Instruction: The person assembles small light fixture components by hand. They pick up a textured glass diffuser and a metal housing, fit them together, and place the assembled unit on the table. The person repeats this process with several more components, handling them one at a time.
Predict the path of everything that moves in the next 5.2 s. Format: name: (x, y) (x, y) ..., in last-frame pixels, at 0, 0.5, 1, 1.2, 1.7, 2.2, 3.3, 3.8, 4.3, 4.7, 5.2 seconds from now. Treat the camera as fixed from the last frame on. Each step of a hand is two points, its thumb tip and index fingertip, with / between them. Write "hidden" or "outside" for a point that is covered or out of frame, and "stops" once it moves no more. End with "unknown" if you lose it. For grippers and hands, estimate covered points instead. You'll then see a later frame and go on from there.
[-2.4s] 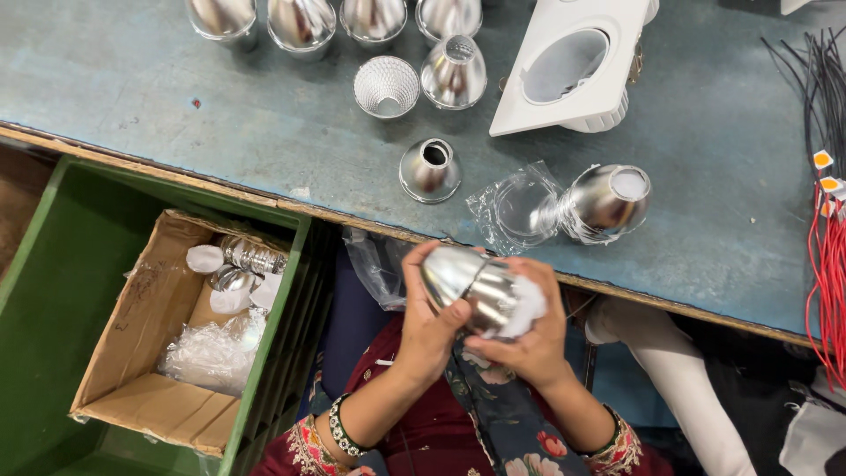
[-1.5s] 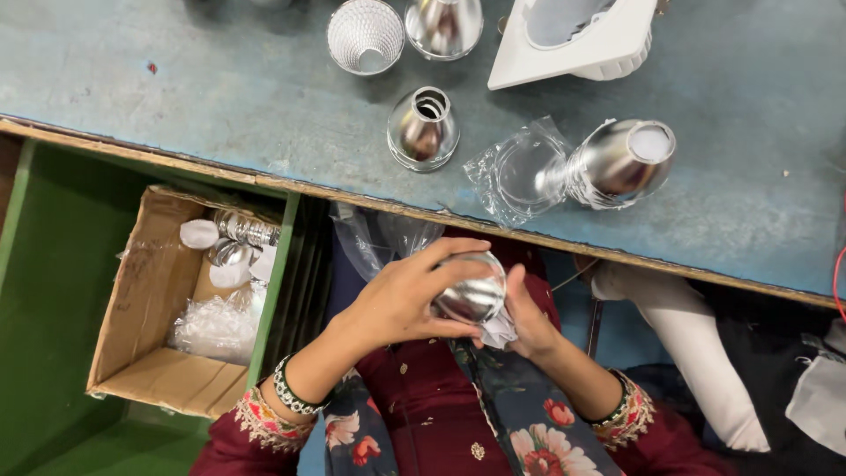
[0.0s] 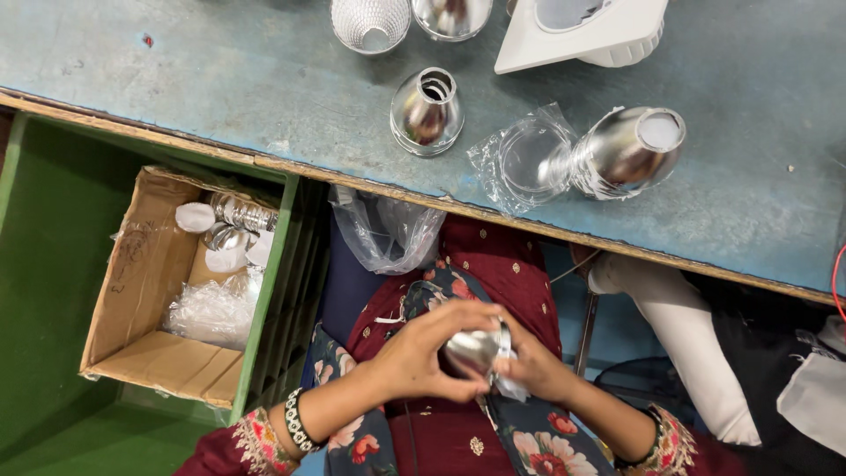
silver reflector cup: (469, 349) (467, 319) (482, 370) (450, 372) (399, 261) (435, 110) (424, 111) (424, 111) hidden hidden hidden
silver reflector cup: hidden hidden (520, 375) (519, 377) (522, 316) (498, 321) (494, 281) (456, 253) (418, 118) (430, 121) (430, 121)
white paper liner: (510, 383) (510, 363) (520, 375) (491, 381) (499, 321) (474, 325) (503, 324) (499, 284) (501, 300) (530, 312) (502, 321)
left hand: (480, 389)/(492, 326) (483, 359)/(477, 285) (495, 414)/(498, 326) (473, 409)/(486, 325) (433, 309)/(409, 219) (444, 145)/(434, 57) (460, 296)/(450, 246) (435, 241)/(468, 238) (447, 159)/(391, 92) (461, 134)/(426, 71) (473, 260)/(515, 245)
right hand: (500, 365)/(483, 308) (493, 325)/(466, 308) (500, 396)/(486, 354) (515, 411)/(483, 351) (539, 331)/(465, 287) (521, 326)/(446, 292) (541, 268)/(462, 254) (487, 286)/(494, 250) (500, 287)/(506, 285) (546, 282)/(525, 291) (493, 307)/(488, 290)

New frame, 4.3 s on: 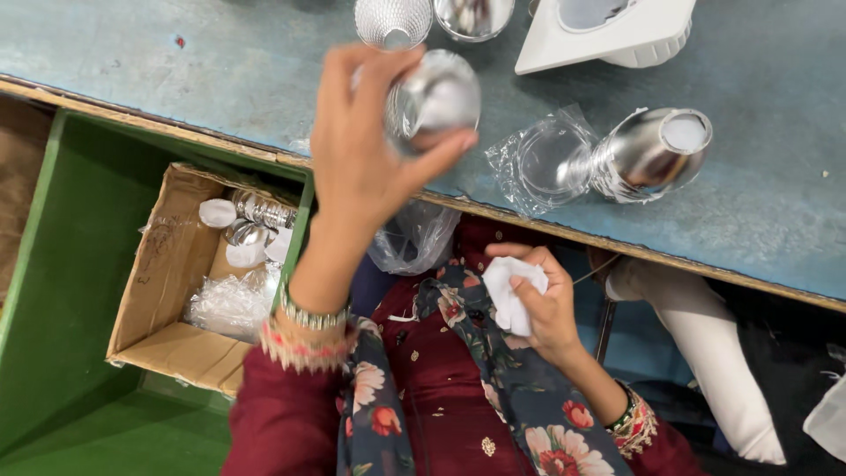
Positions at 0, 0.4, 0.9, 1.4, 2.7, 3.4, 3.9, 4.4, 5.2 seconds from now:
white paper liner: (513, 291) (542, 304) (513, 310) (465, 284) hidden hidden hidden hidden hidden
stack of nested silver reflector cups: (652, 155) (652, 155) (652, 155) (652, 155) (666, 163) (649, 198) (640, 229) (476, 311) (469, 302)
left hand: (463, 143)/(407, 72) (478, 117)/(443, 50) (486, 249)/(530, 235) (455, 256)/(473, 252) (459, 274)/(464, 249) (618, 237)/(649, 153) (594, 278)/(587, 186) (489, 359)/(477, 277) (480, 357)/(476, 274)
right hand: (513, 278)/(519, 276) (560, 274)/(538, 282) (504, 295)/(499, 278) (451, 293)/(452, 237) (608, 183)/(709, 143) (580, 200)/(694, 171) (647, 297)/(670, 180) (475, 372)/(479, 277) (511, 343)/(500, 259)

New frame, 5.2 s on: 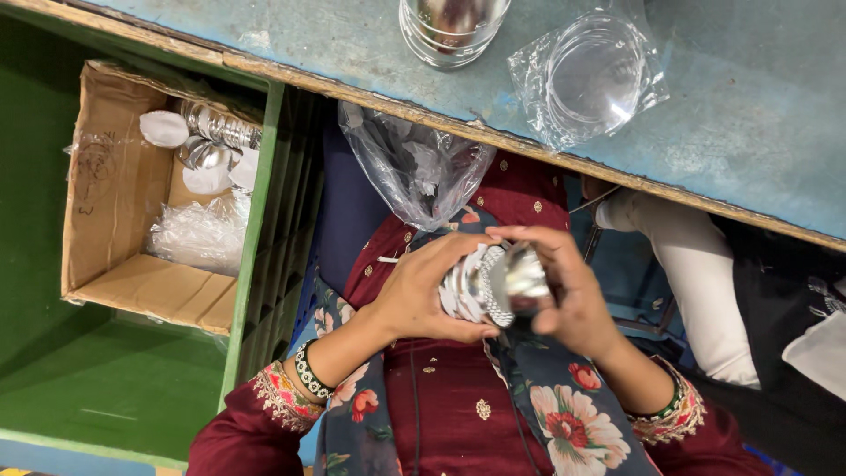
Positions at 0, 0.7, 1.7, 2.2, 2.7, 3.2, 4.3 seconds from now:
stack of nested silver reflector cups: (496, 283) (532, 261) (508, 243) (475, 274) (497, 206) (495, 207) (472, 275)
white paper liner: hidden (488, 288) (406, 142) (406, 142) (406, 142) (406, 142) hidden
white paper liner: hidden hidden hidden hidden (483, 204) (430, 182) (413, 161)
left hand: (490, 333)/(488, 243) (491, 333)/(485, 257) (433, 270)/(448, 216) (451, 300)/(469, 261) (449, 276)/(440, 207) (446, 264)/(410, 173) (462, 296)/(470, 223)
right hand: (534, 325)/(515, 227) (552, 281)/(527, 216) (490, 280)/(497, 199) (464, 323)/(448, 240) (513, 200)/(499, 180) (506, 201)/(490, 179) (468, 314)/(452, 241)

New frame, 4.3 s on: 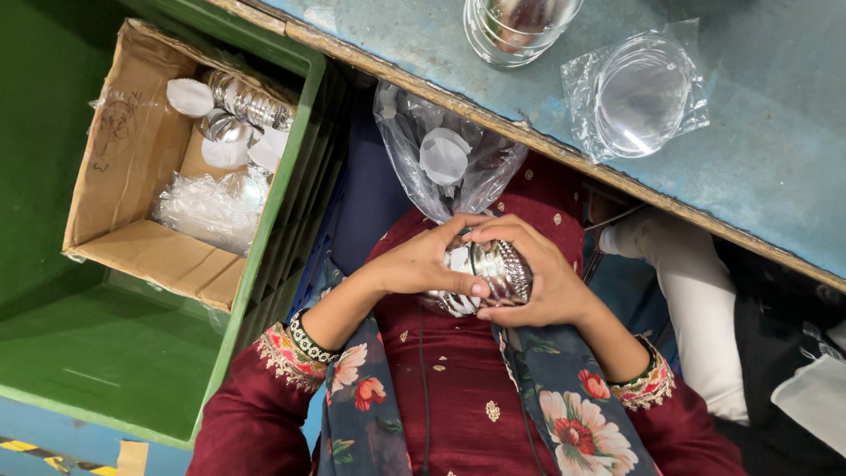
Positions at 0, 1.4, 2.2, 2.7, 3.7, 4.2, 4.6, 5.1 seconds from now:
stack of nested silver reflector cups: (496, 274) (512, 219) (490, 258) (509, 249) (545, 248) (812, 38) (825, 32) outside
short stack of silver reflector cups: hidden hidden hidden hidden (422, 227) (412, 201) (456, 206) (469, 220)
white paper liner: hidden hidden hidden (477, 256) (440, 205) (444, 174) (447, 147) (447, 147)
left hand: (481, 294)/(492, 223) (436, 228)/(431, 194) (477, 265)/(478, 228) (474, 264)/(480, 234) (433, 210)/(429, 189) (432, 192)/(407, 167) (435, 192)/(456, 172) (457, 217)/(466, 186)
right hand: (484, 312)/(479, 238) (530, 247)/(497, 168) (485, 302)/(473, 222) (506, 299)/(494, 209) (542, 288)/(549, 205) (761, 83)/outside unknown

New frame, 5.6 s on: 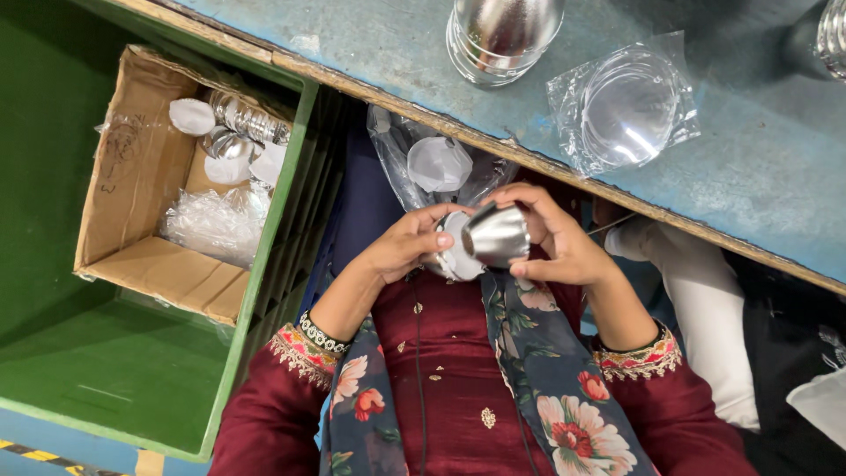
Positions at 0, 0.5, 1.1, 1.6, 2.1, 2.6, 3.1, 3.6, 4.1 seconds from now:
short stack of silver reflector cups: (497, 234) (526, 217) (514, 215) (517, 182) (534, 198) (506, 214) (495, 236) (494, 230) (592, 241)
textured silver reflector cup: (447, 247) (457, 229) (449, 212) (328, 269) (397, 269) (457, 208) (458, 234) (444, 234) (436, 219)
white paper liner: (459, 247) (463, 230) (469, 207) (428, 166) stops
white paper liner: hidden hidden hidden hidden hidden hidden hidden (448, 237) (439, 219)
left hand: (453, 239)/(476, 216) (452, 216)/(471, 195) (458, 205)/(462, 177) (321, 258)/(363, 224) (389, 271)/(427, 248) (447, 191)/(462, 174) (469, 226)/(475, 204) (443, 213)/(467, 200) (417, 198)/(444, 187)
right hand: (514, 267)/(499, 201) (518, 219)/(508, 186) (498, 207)/(498, 201) (510, 166)/(521, 149) (525, 183)/(527, 163) (483, 230)/(492, 185) (465, 274)/(473, 195) (504, 259)/(493, 193) (602, 288)/(613, 199)

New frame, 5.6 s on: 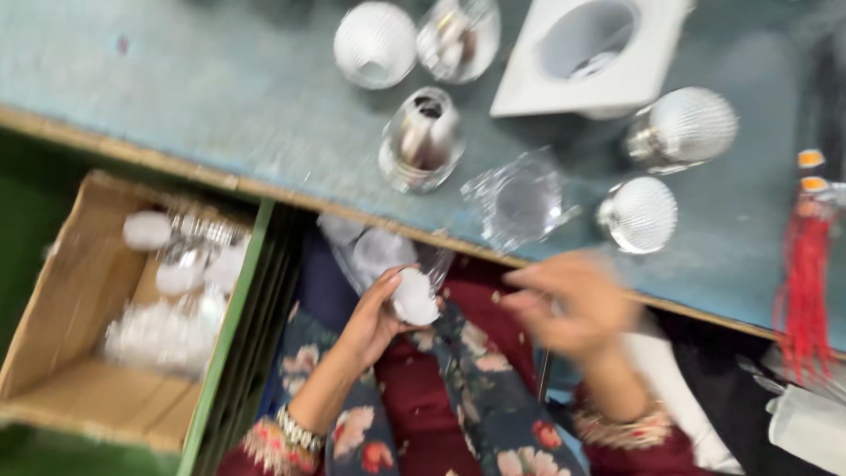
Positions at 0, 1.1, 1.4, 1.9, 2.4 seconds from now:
textured silver reflector cup: (411, 297) (364, 279) (344, 264) (407, 265) (380, 244)
white paper liner: (415, 296) (407, 251) (388, 241) hidden hidden
left hand: (396, 279)/(417, 267) (345, 263)/(366, 251) (322, 248)/(343, 234) (410, 232)/(419, 229) (367, 225)/(383, 221)
right hand: (502, 295)/(523, 271) (438, 252)/(442, 243) (404, 260)/(402, 251) (424, 275)/(429, 258) (429, 274)/(416, 266)

